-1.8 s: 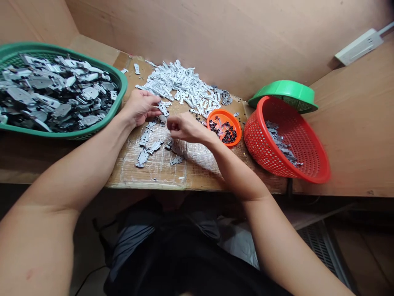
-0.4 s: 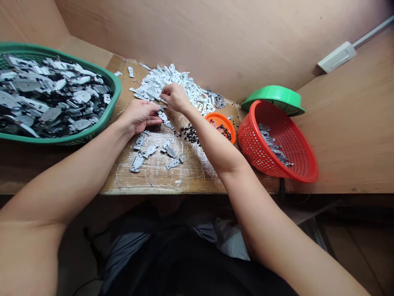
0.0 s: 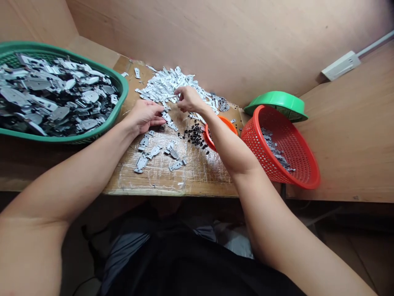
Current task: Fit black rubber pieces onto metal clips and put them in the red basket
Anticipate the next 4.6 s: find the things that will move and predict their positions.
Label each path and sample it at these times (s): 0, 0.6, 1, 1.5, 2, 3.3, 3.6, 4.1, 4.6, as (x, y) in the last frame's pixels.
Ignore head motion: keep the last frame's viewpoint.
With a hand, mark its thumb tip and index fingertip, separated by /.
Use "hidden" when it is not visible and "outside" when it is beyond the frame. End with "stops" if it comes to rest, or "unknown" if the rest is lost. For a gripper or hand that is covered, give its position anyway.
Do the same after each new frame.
grey metal clip plate: (167, 118) (170, 121) (169, 120) (169, 121) (169, 119) (170, 122) (170, 122) (172, 128) (185, 123)
narrow silver metal lever: hidden hidden hidden hidden (189, 119) (169, 117) (170, 119) (172, 126) hidden
left hand: (167, 112)/(158, 105) (171, 113)/(160, 106) (172, 113)/(161, 104) (172, 113)/(161, 107) (171, 113)/(158, 106) (171, 113)/(161, 109) (172, 117)/(161, 108) (188, 120)/(175, 127) (189, 132)/(183, 128)
right hand: (178, 108)/(173, 100) (162, 122)/(178, 123) (163, 123)/(180, 124) (180, 115)/(180, 111) (195, 120)/(193, 121) (164, 112)/(177, 118) (161, 116)/(177, 122) (176, 127)/(179, 132) (175, 125)/(187, 125)

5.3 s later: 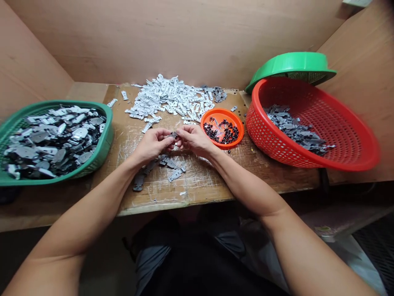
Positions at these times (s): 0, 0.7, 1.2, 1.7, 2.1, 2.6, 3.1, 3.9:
grey metal clip plate: hidden hidden (156, 137) (160, 132) (161, 132) (169, 140) stops
left hand: (182, 142)/(176, 140) (191, 140)/(180, 152) (132, 116)/(135, 115) (163, 138)/(165, 137) (158, 131)/(153, 125) (175, 138)/(163, 134) (175, 133)/(164, 131) (173, 135)/(162, 133)
right hand: (163, 127)/(177, 137) (157, 135)/(164, 141) (192, 128)/(195, 130) (185, 133)/(186, 136) (174, 140)/(173, 144) (165, 147)/(176, 145) (159, 146)/(179, 144) (161, 143)/(177, 143)

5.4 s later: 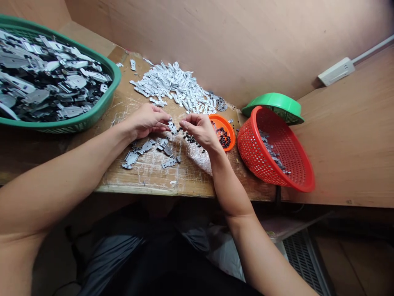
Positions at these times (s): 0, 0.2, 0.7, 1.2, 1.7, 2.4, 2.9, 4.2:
grey metal clip plate: (173, 127) (175, 130) (174, 130) (169, 124) stops
narrow silver metal lever: hidden hidden hidden hidden hidden hidden (186, 124) (171, 119)
left hand: (173, 123)/(169, 119) (178, 126)/(170, 120) (175, 125)/(170, 120) (167, 118)/(164, 115) (169, 119)/(164, 113) (170, 119)/(164, 113) (170, 117)/(162, 110) (171, 117)/(162, 111)
right hand: (170, 121)/(182, 127) (162, 120)/(177, 127) (173, 117)/(181, 124) (187, 107)/(182, 106) (182, 114)/(176, 114) (191, 122)/(187, 123) (195, 126)/(198, 127) (173, 122)/(184, 127)

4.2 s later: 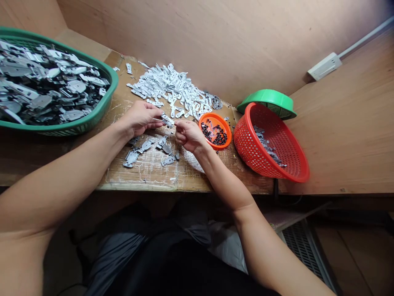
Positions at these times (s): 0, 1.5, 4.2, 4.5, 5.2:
grey metal clip plate: hidden hidden hidden (163, 111) (168, 128)
left hand: (168, 117)/(159, 112) (179, 129)/(172, 126) (161, 125)/(160, 118) (163, 117)/(160, 117) (169, 124)/(169, 122)
right hand: (170, 121)/(181, 126) (168, 126)/(176, 122) (182, 132)/(181, 136) (184, 130)/(183, 130) (169, 130)/(170, 131)

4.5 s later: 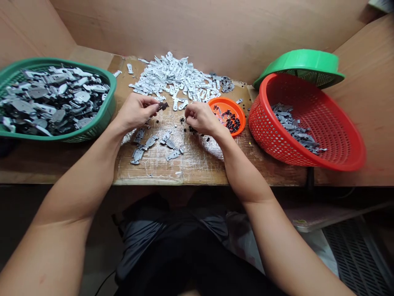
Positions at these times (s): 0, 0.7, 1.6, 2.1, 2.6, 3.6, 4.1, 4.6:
grey metal clip plate: (163, 105) (170, 122) (171, 120) (166, 119) (171, 121) (167, 117) stops
narrow silver metal lever: hidden hidden hidden hidden hidden (182, 100) (185, 98) (167, 113)
left hand: (163, 111)/(160, 112) (170, 118)/(170, 116) (172, 114)/(164, 114) (167, 113)/(159, 112) (175, 115)/(164, 113) (167, 112)/(159, 110) stops
right hand: (188, 121)/(186, 121) (170, 124)/(172, 124) (176, 123)/(178, 123) (188, 130)/(187, 133) (162, 115)/(178, 118) (187, 105)/(184, 108) (186, 104)/(190, 107) (161, 114)/(174, 115)

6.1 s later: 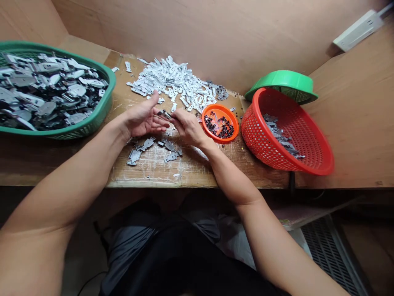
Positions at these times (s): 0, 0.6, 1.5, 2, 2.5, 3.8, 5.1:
grey metal clip plate: (165, 115) (176, 113) hidden hidden hidden hidden hidden
left hand: (174, 102)/(165, 115) (179, 122)/(173, 124) (184, 123)/(170, 133) (102, 75)/(98, 58) (151, 113)/(153, 114) (170, 112)/(159, 110) (167, 112)/(161, 110)
right hand: (167, 120)/(172, 126) (164, 115)/(176, 114) (170, 115)/(178, 126) (190, 120)/(192, 122) (189, 121)/(186, 124) (183, 121)/(186, 121) (158, 111)/(172, 118)

